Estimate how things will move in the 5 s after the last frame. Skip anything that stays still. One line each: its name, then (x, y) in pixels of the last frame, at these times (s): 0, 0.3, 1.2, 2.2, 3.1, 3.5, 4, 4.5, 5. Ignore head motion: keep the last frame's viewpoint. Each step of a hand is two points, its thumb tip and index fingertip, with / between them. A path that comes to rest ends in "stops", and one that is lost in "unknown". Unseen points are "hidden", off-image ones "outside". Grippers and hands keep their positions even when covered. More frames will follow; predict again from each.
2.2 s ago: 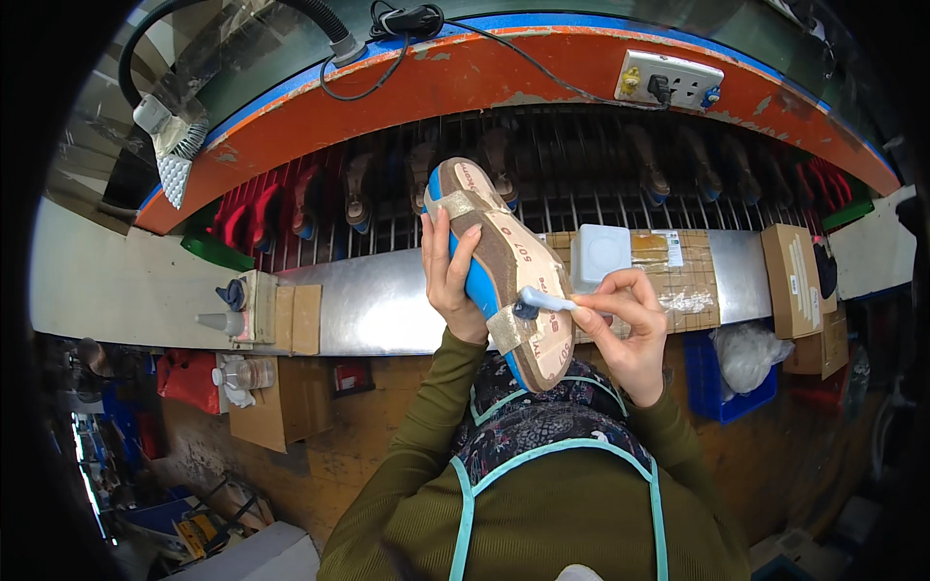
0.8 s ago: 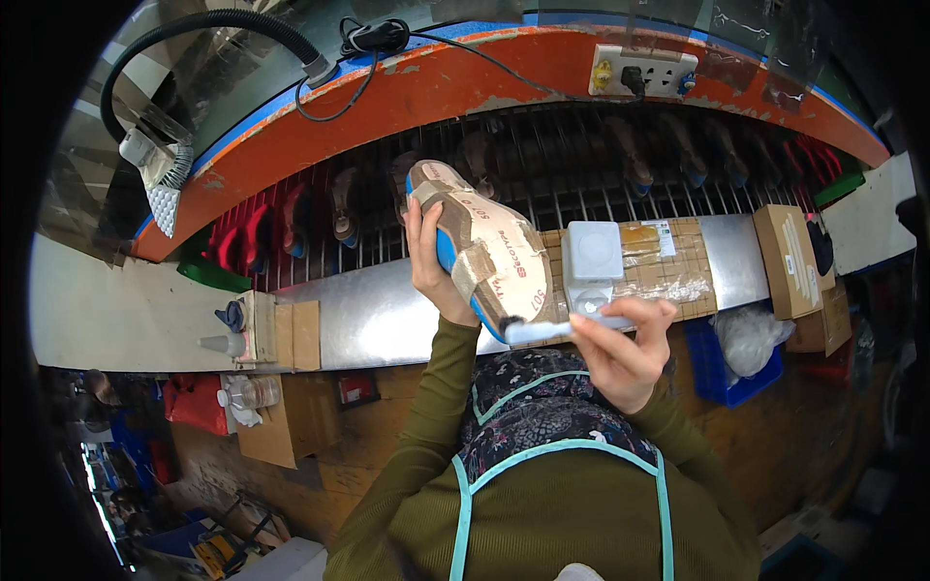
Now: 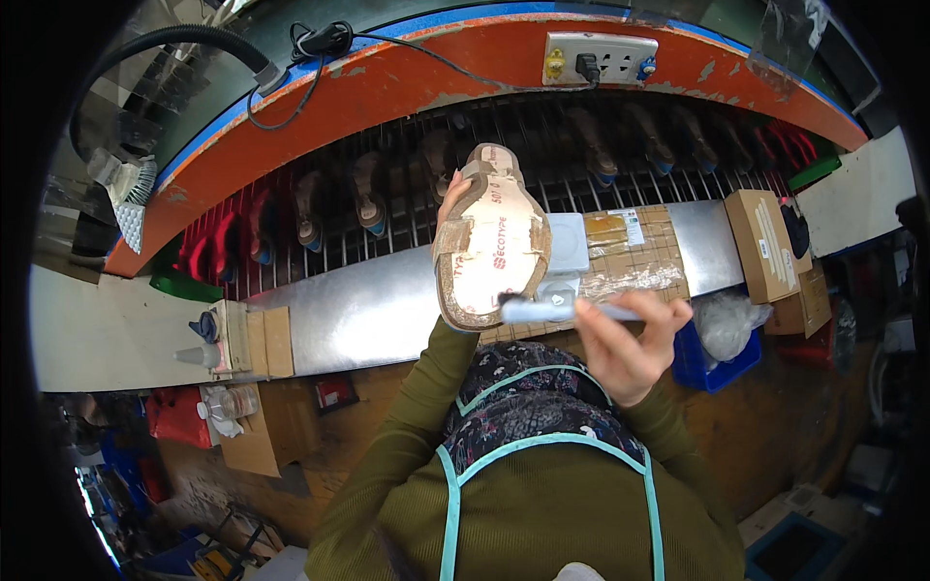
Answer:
brown sandal on blue shoe last: (491, 240) (498, 246) (489, 264) (377, 331) (466, 283) (467, 288) (459, 283) (478, 282) (477, 274)
pale blue glue brush: (559, 311) (574, 310) (565, 321) (575, 302) (528, 284) (494, 247) (494, 251) (513, 248) (521, 290)
left hand: (497, 234)/(470, 180) (512, 243)/(482, 181) (503, 264)/(473, 196) (291, 339)/(373, 259) (415, 293)/(466, 262) (453, 309)/(458, 263) (427, 287)/(457, 253) (436, 272)/(477, 245) (425, 249)/(479, 232)
right hand: (574, 319)/(577, 301) (585, 318)/(590, 301) (571, 334)/(580, 319) (583, 307)/(584, 304) (542, 295)/(548, 276) (509, 258)/(512, 242) (504, 256)/(506, 237) (524, 257)/(527, 237) (534, 295)/(537, 279)

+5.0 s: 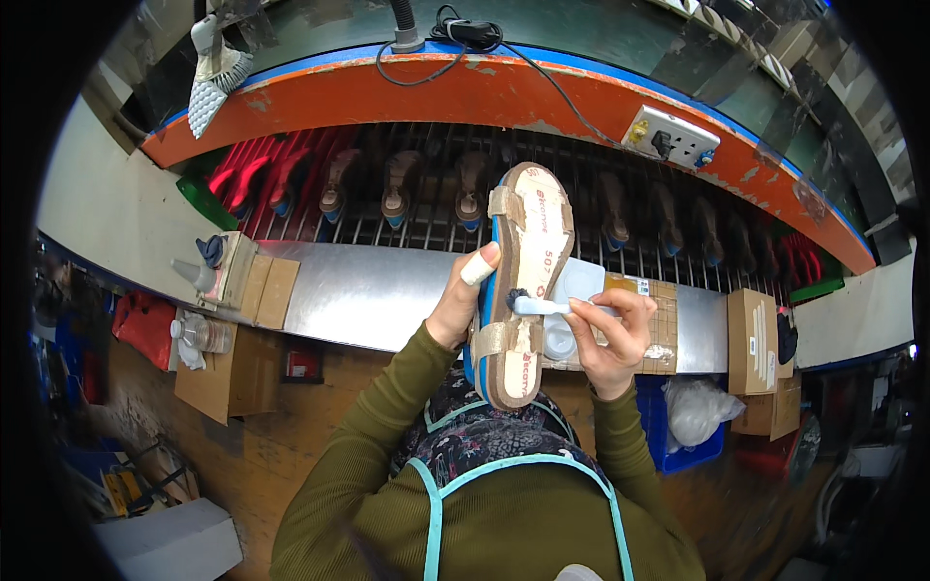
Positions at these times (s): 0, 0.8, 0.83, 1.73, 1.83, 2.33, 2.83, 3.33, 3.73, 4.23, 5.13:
brown sandal on blue shoe last: (519, 283) (512, 271) (508, 271) (483, 242) (494, 236) (547, 209) (518, 226) (517, 231) (516, 238) (559, 209) (528, 200)
pale blue glue brush: (554, 308) (561, 264) (554, 277) (534, 322) (547, 305) (548, 317) (558, 332) (536, 347) (535, 355) (536, 307) (613, 252)
left hand: (487, 244)/(527, 250) (459, 236)/(510, 237) (455, 236)/(506, 237) (449, 214)/(493, 220) (451, 211)/(496, 216) (440, 227)/(467, 218) (443, 192)/(487, 191) (464, 188)/(515, 193) (452, 193)/(513, 199) (461, 216)/(508, 219) (487, 233)/(519, 246)
right hand: (562, 317)/(573, 301) (565, 294)/(572, 283) (561, 300)/(568, 288) (550, 325)/(556, 311) (558, 311)/(566, 298) (560, 332)/(567, 319) (561, 343)/(573, 327) (549, 351)/(555, 334) (546, 356)/(552, 341) (547, 322)/(556, 306) (616, 267)/(609, 273)

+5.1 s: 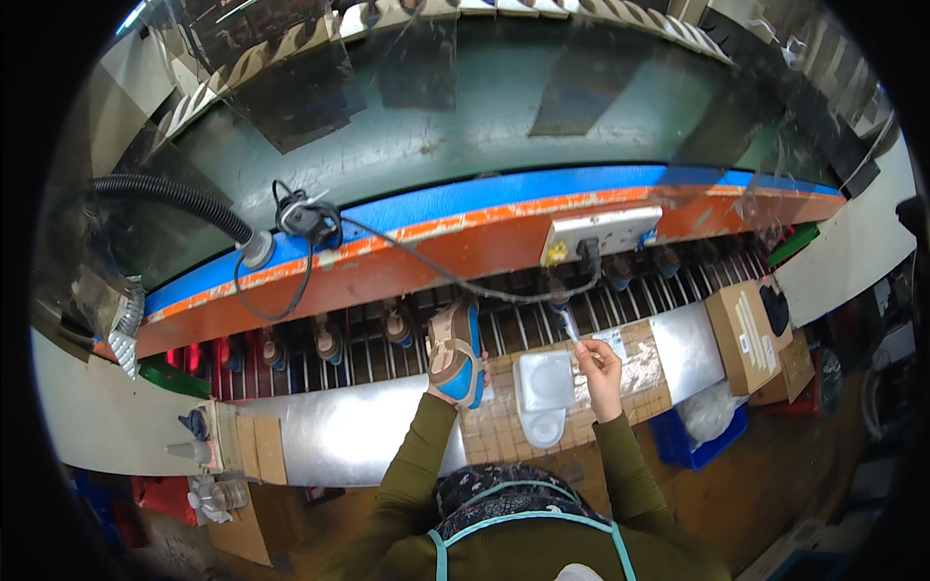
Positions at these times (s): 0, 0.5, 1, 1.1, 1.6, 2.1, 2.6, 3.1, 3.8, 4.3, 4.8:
brown sandal on blue shoe last: (456, 353) (476, 314) (457, 314) stops
pale blue glue brush: (571, 328) (587, 299) (599, 276) (642, 282) (605, 426) (563, 425) (567, 428) (568, 432) (528, 389) (532, 403) (537, 428)
brown sandal on blue shoe last: (557, 288) (564, 297) (570, 304) (580, 312) (495, 465) (359, 511) (357, 498) (480, 454) (480, 458) (484, 446) (485, 461)
left hand: (440, 343)/(476, 345) (450, 320)/(479, 322) (430, 332)/(459, 340) (434, 335)/(460, 339) (481, 485)/(497, 428) (392, 545)/(294, 517) (402, 479)/(407, 522) (470, 442)/(432, 396) (475, 444)/(467, 453) (475, 432)/(462, 425) (489, 449)/(468, 445)
right hand: (578, 344)/(573, 351) (541, 307)/(564, 297) (579, 287)/(605, 284) (603, 304)/(628, 304) (593, 442)/(588, 443) (570, 427)/(572, 426) (572, 427)/(574, 430) (575, 440)/(583, 431) (539, 399)/(549, 383) (547, 407)/(553, 390) (555, 418)/(560, 403)

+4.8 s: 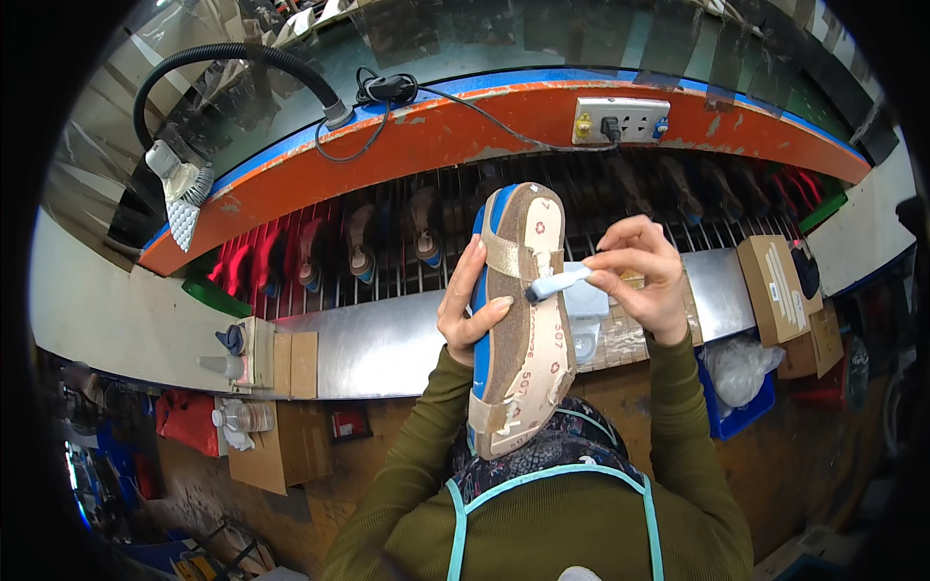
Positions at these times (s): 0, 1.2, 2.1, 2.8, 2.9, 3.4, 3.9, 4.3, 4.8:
pale blue glue brush: (571, 277) (554, 341) (547, 353) (551, 349) (547, 337) (546, 326) (553, 348) (578, 340) (574, 351)
brown sandal on blue shoe last: (520, 320) (499, 319) (486, 306) (475, 296) (476, 292) (480, 287) (485, 288) (497, 287) (505, 292)
left hand: (525, 313)/(506, 294) (502, 306)/(483, 300) (495, 294)/(463, 266) (483, 281)/(452, 252) (480, 278)/(452, 250) (482, 273)/(453, 247) (494, 273)/(452, 244) (508, 273)/(460, 237) (516, 282)/(481, 242)
right hand: (587, 269)/(592, 252) (566, 345)/(572, 330) (558, 357)/(559, 343) (560, 352)/(563, 338) (557, 342)/(560, 329) (556, 332)/(558, 319) (567, 347)/(576, 328) (581, 358)/(592, 339) (579, 361)/(591, 340)

